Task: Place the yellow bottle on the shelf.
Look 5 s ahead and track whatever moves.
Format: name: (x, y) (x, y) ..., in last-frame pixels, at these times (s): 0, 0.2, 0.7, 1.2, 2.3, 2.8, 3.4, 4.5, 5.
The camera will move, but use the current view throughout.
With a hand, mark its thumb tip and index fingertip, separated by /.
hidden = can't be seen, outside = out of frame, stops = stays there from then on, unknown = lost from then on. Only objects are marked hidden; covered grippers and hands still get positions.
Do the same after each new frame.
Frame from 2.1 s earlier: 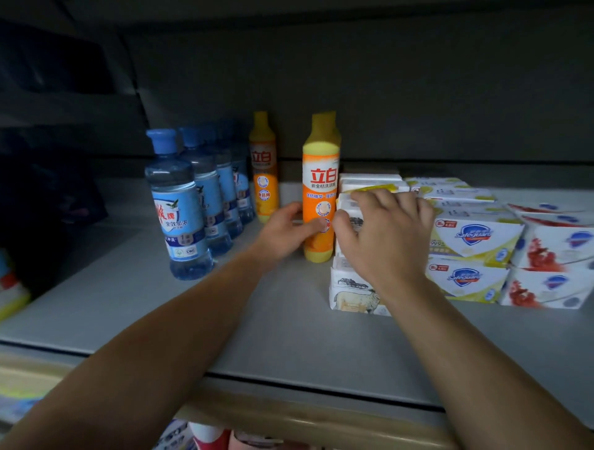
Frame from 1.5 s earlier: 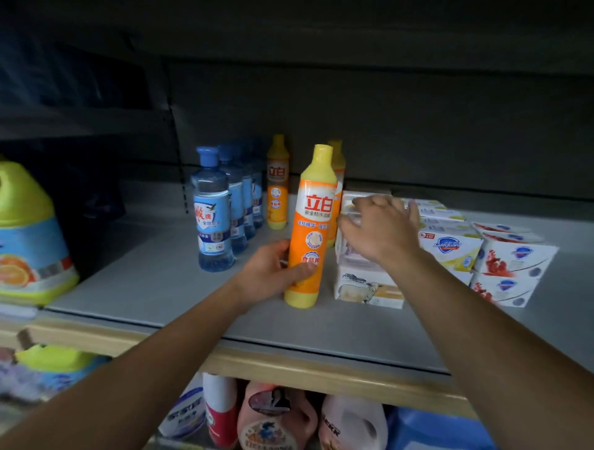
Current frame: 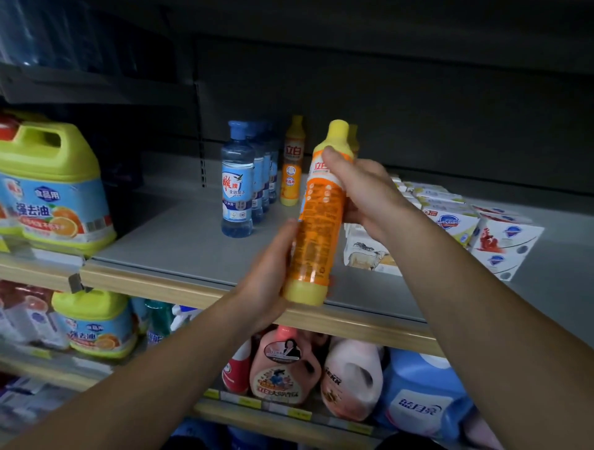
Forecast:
yellow dish soap bottle with orange label: (319, 215) (321, 215) (309, 235) (315, 246) (300, 202) (286, 176) (284, 166) (300, 149) (300, 149)
yellow dish soap bottle with orange label: (354, 141) (354, 141) (354, 141) (354, 141) (354, 141) (354, 141) (354, 141) (354, 141) (347, 174)
left hand: (304, 218)/(331, 241) (317, 239)/(309, 237) (294, 237)/(348, 262) (313, 230)/(334, 254) (244, 250)/(240, 232) (229, 249)/(218, 245) (229, 248)/(223, 238) (280, 233)/(279, 220) (350, 164)/(338, 160)
right hand: (323, 147)/(327, 167) (313, 152)/(343, 158) (324, 179)/(322, 188) (317, 187)/(316, 204) (288, 245)/(307, 207) (277, 207)/(295, 189) (279, 194)/(295, 175) (360, 191)/(372, 185) (362, 200)/(372, 190)

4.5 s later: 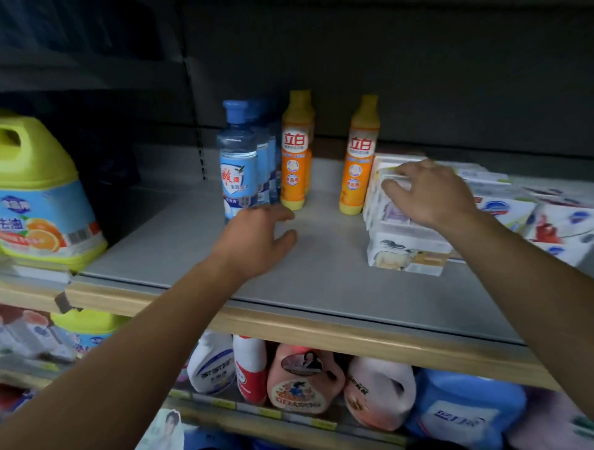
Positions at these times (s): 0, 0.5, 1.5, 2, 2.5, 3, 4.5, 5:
yellow dish soap bottle with orange label: (359, 156) (362, 157) (320, 193) (309, 217) (328, 251) (323, 210) (305, 210) (310, 181)
left hand: (292, 234)/(290, 218) (371, 144)/(355, 140) (328, 107)/(314, 133) (307, 237)/(301, 245) (329, 229)/(347, 292) (317, 263)/(290, 247) (287, 235)/(294, 248) (257, 266)/(243, 262)
right hand: (385, 177)/(398, 169) (388, 188)/(398, 175) (343, 169)/(347, 149) (309, 193)/(305, 210) (332, 199)/(317, 221) (331, 156)/(356, 166) (315, 175)/(320, 179) (310, 174)/(324, 145)

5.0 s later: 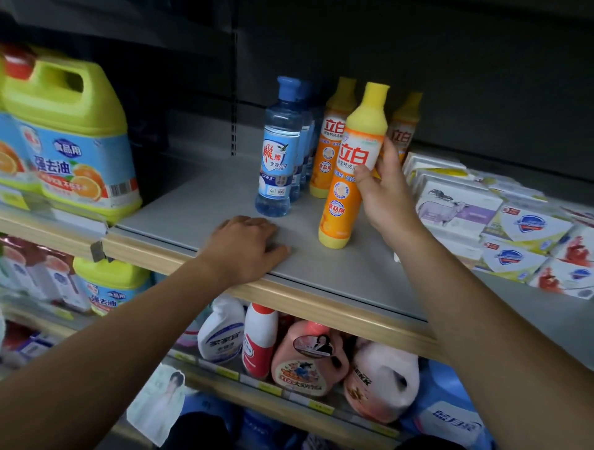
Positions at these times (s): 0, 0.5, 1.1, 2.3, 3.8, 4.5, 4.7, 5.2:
yellow dish soap bottle with orange label: (353, 169) (342, 157) (324, 145) (338, 138) stops
yellow dish soap bottle with orange label: (403, 133) (403, 133) (403, 133) (403, 133) (398, 157) (401, 211) (398, 232) (376, 224)
left hand: (290, 244)/(272, 240) (288, 243)/(275, 232) (288, 245)/(276, 231) (351, 193)/(347, 180) (417, 119)/(409, 102) (402, 230)/(406, 241) (452, 244)/(424, 253) (407, 222)/(395, 243)
right hand: (357, 161)/(373, 135) (324, 201)/(342, 187) (313, 186)/(329, 170) (435, 168)/(432, 174) (444, 145)/(436, 164) (436, 72)/(423, 77) (414, 133)/(404, 164) (384, 150)/(379, 175)

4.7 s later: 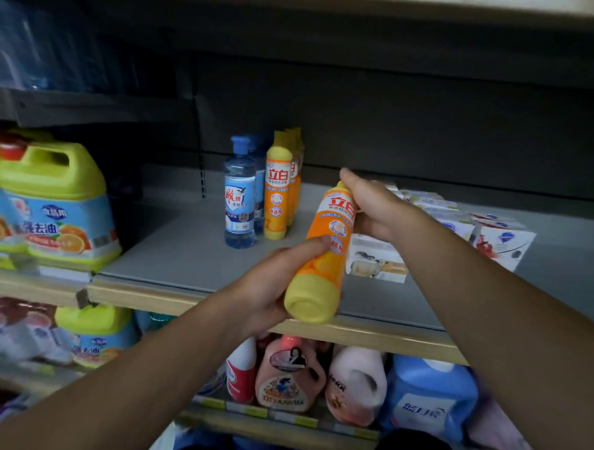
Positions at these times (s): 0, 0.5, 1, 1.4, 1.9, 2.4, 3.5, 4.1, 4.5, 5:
yellow dish soap bottle with orange label: (326, 249) (310, 244) (318, 219) (320, 217) (310, 241) (316, 209) (281, 193) (274, 188) stops
left hand: (347, 253)/(342, 262) (322, 241)/(326, 258) (298, 235)/(334, 259) (306, 234)/(315, 247) (297, 235)/(339, 264) (293, 256)/(299, 253) (257, 279)/(248, 268) stops
right hand: (336, 172)/(335, 195) (315, 187)/(316, 205) (337, 157)/(314, 178) (325, 174)/(335, 180) (323, 197)/(310, 219) (306, 187)/(324, 176) (267, 243)/(284, 226) (259, 239)/(277, 230) stops

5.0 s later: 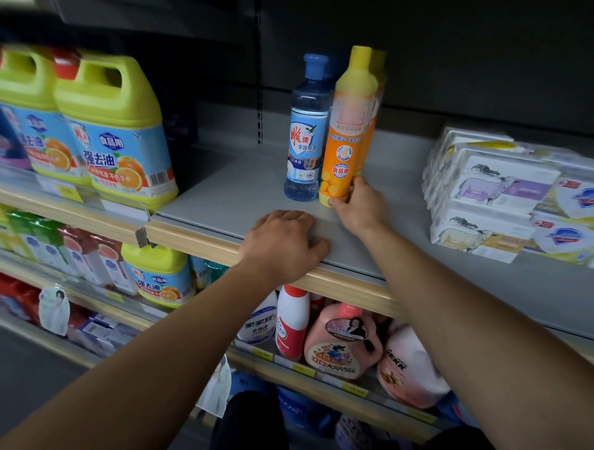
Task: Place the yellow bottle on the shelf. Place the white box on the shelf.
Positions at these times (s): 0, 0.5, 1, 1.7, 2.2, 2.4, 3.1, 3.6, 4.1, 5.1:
white soap box with tan cow print: (480, 235) (480, 235) (487, 237) (492, 244) (486, 224) (493, 226) (490, 230) (483, 235) (431, 231) (405, 185)
left hand: (324, 237)/(312, 223) (325, 239)/(313, 226) (398, 254)/(379, 237) (445, 231)/(450, 213) (436, 193)/(429, 216) (444, 198)/(422, 227) (452, 219)/(445, 202) (453, 240)/(452, 215) (405, 231)/(408, 197) (400, 188)/(406, 163)
right hand: (327, 196)/(346, 184) (374, 203)/(385, 190) (482, 250)/(495, 218) (495, 237)/(499, 216) (512, 221)/(482, 238) (531, 212)/(485, 239) (483, 249)/(501, 216) (477, 261)/(486, 220) (435, 228)/(439, 207) (474, 172)/(482, 151)

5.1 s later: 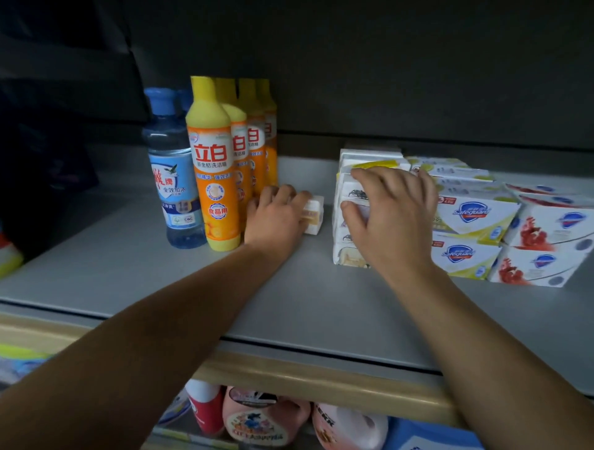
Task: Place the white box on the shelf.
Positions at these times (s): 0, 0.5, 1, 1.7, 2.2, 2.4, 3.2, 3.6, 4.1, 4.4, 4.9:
white soap box with tan cow print: (302, 214) (307, 191) (307, 184) (302, 184) (295, 179) stops
white soap box with purple cow print: (362, 202) (362, 202) (362, 202) (362, 202) (362, 202) (377, 205) (298, 209) (329, 218) (313, 209) (328, 201) (324, 216)
left hand: (301, 217)/(304, 190) (302, 191)/(309, 171) (305, 189)/(309, 166) (324, 210)/(312, 186) (317, 210)/(319, 203) (325, 238)/(325, 230) (271, 189)/(291, 191) (276, 192)/(307, 224) (282, 203)/(286, 179) (286, 207)/(293, 179) (292, 208)/(298, 196)
right hand: (352, 198)/(359, 173) (357, 180)/(362, 173) (356, 179)/(360, 171) (358, 179)/(362, 169) (371, 202)/(379, 171) (376, 216)/(390, 170) (315, 231)/(337, 176) (370, 197)/(365, 221) (335, 225)/(354, 174) (355, 219)/(366, 177) (360, 210)/(366, 186)

